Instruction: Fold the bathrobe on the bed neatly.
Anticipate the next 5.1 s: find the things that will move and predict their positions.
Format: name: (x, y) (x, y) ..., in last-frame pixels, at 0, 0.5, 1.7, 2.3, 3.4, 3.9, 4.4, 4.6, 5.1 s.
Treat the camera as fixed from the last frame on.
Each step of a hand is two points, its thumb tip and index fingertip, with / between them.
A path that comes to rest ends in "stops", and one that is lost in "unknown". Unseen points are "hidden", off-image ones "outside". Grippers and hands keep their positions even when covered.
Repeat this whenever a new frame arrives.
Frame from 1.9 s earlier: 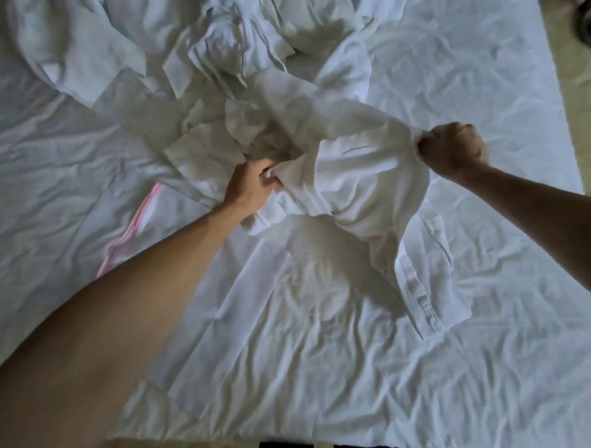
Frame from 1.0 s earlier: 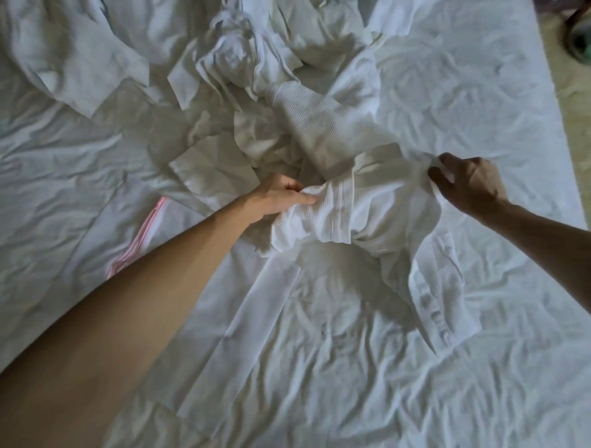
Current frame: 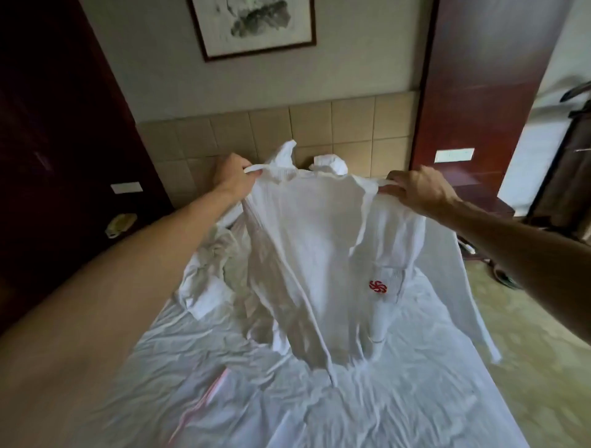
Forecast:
white bathrobe with red logo: (319, 263) (287, 248) outside (352, 412) (338, 317) (335, 356) (342, 375) (339, 378) (331, 376)
left hand: (259, 170)/(248, 185) (80, 16)/(80, 21) outside (128, 156)/(148, 175) (274, 242)/(273, 239) (269, 345)/(272, 340) outside/(282, 436) (273, 438)/(277, 433) (250, 411)/(236, 410)
right hand: (377, 189)/(396, 187) outside unknown

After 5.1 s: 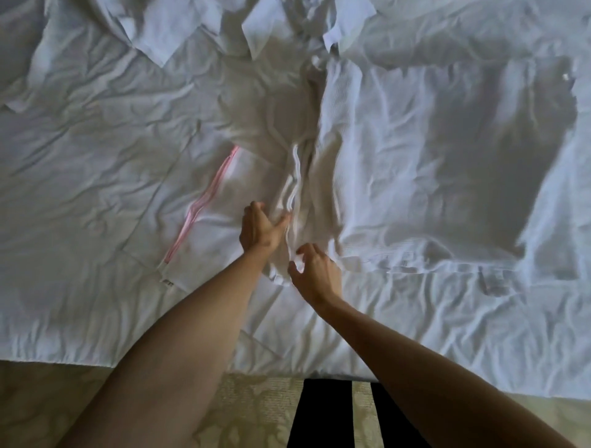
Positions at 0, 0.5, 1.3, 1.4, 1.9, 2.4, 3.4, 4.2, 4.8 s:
white bathrobe with red logo: (434, 171) (422, 172) (438, 163) (439, 165) (439, 164) (418, 169) (494, 174) (521, 189) (508, 188)
left hand: (289, 212)/(266, 210) (299, 214)/(286, 213) (345, 168)/(331, 164) (351, 180)/(345, 180) (283, 161)/(278, 185) (342, 133)/(301, 136) (536, 110)/(486, 95) (570, 105)/(549, 104) (503, 82)/(449, 86)
right hand: (290, 260)/(298, 253) (290, 262)/(301, 266) (352, 229)/(361, 224) (356, 235)/(360, 233) (330, 221)/(365, 198) (283, 232)/(328, 198) (521, 218)/(513, 209) outside (548, 89)/(555, 85)

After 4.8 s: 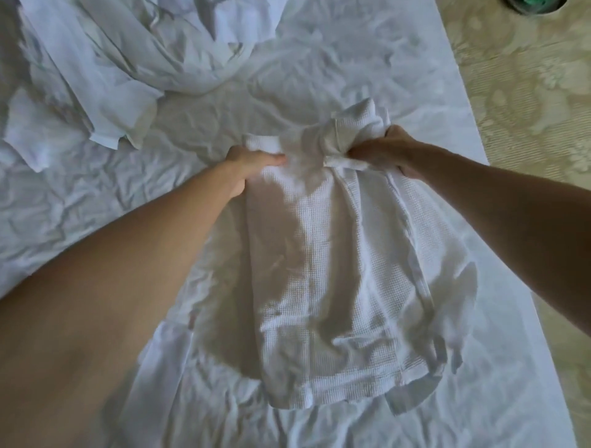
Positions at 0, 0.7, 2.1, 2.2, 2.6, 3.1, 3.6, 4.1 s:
white bathrobe with red logo: (346, 263) (380, 321) (368, 325) (361, 324) (228, 331) outside outside outside
left hand: (294, 156)/(260, 159) (302, 351)/(310, 317) (330, 335)/(312, 333) (323, 340)/(309, 337) (163, 376)/(164, 358) outside outside outside
right hand: (338, 159)/(358, 144) (491, 305)/(475, 279) (404, 343)/(410, 318) (396, 343)/(398, 324) (232, 367)/(249, 342) outside outside outside

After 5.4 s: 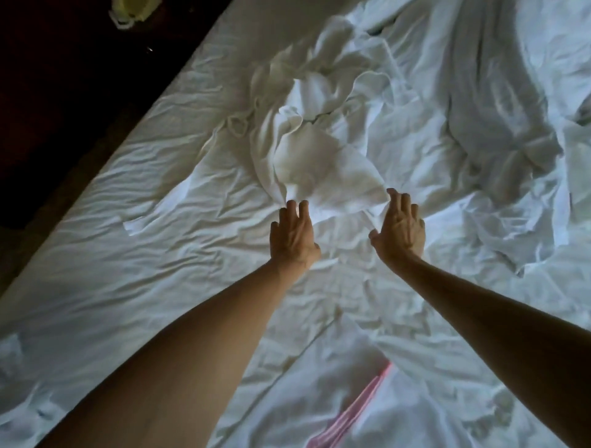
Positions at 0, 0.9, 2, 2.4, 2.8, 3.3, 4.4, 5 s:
white bathrobe with blue logo: (314, 139) (348, 128) hidden hidden outside outside outside outside
left hand: (311, 243)/(302, 203) (321, 145)/(333, 115) unknown
right hand: (375, 233)/(390, 193) (384, 146)/(380, 151) unknown

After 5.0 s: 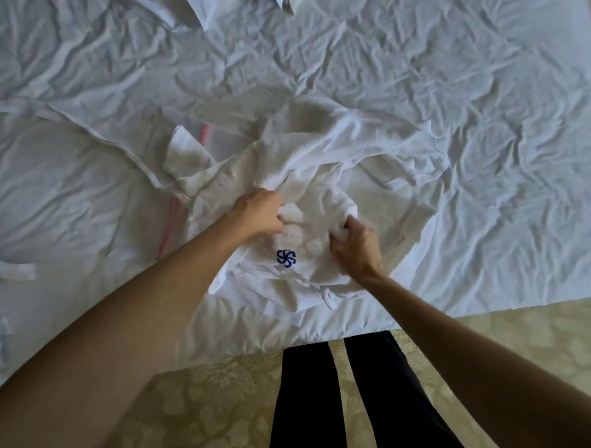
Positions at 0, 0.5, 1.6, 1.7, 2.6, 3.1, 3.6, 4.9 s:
white bathrobe with blue logo: (309, 203) (298, 212) (321, 211) (325, 206) hidden hidden (469, 65) (473, 82)
left hand: (282, 223)/(274, 219) (335, 224)/(319, 228) (330, 252)/(329, 230) (334, 234)/(330, 226) unknown
right hand: (332, 236)/(339, 235) (296, 285)/(299, 280) (343, 236)/(342, 245) (352, 235)/(349, 244) unknown

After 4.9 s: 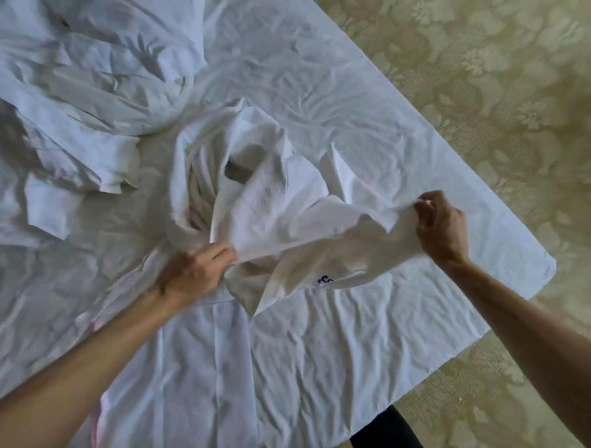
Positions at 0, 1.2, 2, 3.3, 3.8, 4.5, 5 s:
white bathrobe with blue logo: (282, 212) (314, 225) hidden hidden hidden hidden hidden
left hand: (228, 251)/(229, 258) (298, 180)/(304, 179) unknown
right hand: (423, 204)/(422, 201) (423, 232)/(424, 229) unknown

